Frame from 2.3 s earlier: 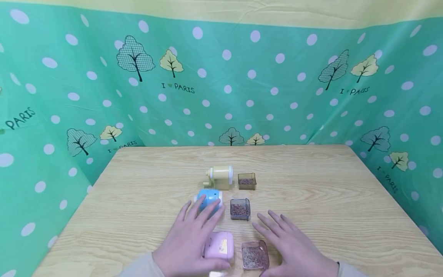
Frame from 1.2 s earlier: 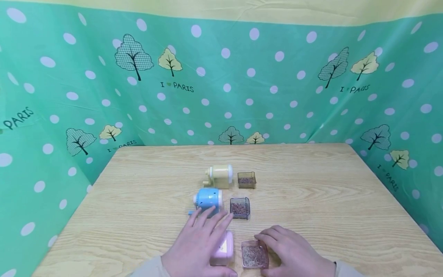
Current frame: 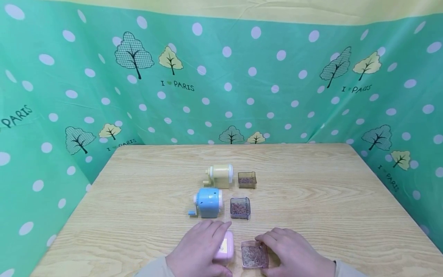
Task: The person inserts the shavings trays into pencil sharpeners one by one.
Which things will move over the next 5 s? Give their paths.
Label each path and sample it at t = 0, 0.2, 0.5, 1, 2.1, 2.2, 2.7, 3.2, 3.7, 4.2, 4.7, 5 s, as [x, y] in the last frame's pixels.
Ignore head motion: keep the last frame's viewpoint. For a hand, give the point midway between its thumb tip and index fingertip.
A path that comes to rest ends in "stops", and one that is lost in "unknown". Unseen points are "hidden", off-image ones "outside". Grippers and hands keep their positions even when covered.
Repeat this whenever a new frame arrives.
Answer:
pink translucent shavings tray: [254, 255] [253, 255] [250, 255] [246, 255] [242, 252] [241, 252] stops
right hand: [256, 257] [255, 258] [252, 259] [247, 259] [242, 256] [241, 256] [238, 255] [239, 254] [244, 254] [240, 254] [238, 253] [237, 253]

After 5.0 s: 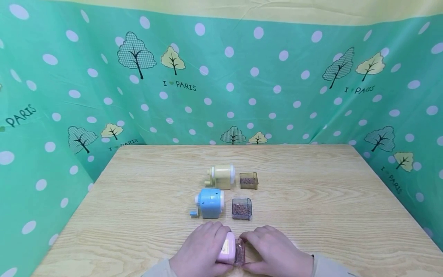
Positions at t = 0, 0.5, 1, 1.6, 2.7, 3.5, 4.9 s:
right hand: [238, 254] [238, 253] [236, 253] [234, 252] [230, 257] [230, 257] [229, 246]

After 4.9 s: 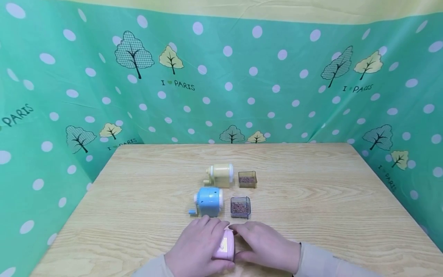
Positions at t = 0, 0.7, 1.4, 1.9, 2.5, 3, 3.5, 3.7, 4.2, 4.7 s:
left hand: [229, 247] [226, 231] [218, 211] [217, 206] [214, 202] stops
right hand: [228, 244] [232, 223] [238, 208] [242, 209] [242, 209] [243, 210] [242, 210] [242, 210] [240, 209] [237, 209]

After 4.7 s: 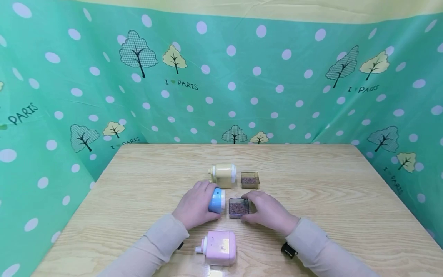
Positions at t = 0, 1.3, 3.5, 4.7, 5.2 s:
gray translucent shavings tray: [239, 208] [232, 205] [228, 205] stops
right hand: [239, 210] [231, 206] [231, 207] [228, 208] [225, 207]

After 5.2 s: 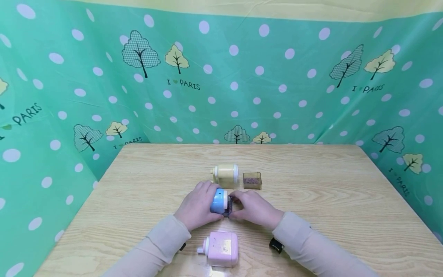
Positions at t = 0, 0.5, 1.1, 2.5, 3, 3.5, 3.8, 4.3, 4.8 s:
right hand: [227, 208] [223, 208] [223, 207] [220, 209] [220, 210] [223, 207] [228, 202] [233, 189] [246, 178]

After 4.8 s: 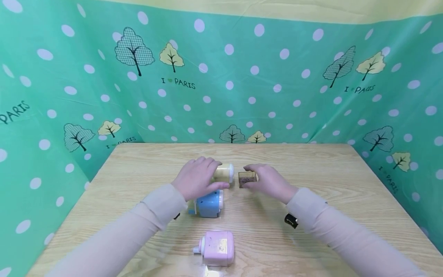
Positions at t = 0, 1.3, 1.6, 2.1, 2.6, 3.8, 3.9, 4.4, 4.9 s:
yellow translucent shavings tray: [247, 179] [247, 179] [247, 179] [248, 179] [247, 179] [239, 180] stops

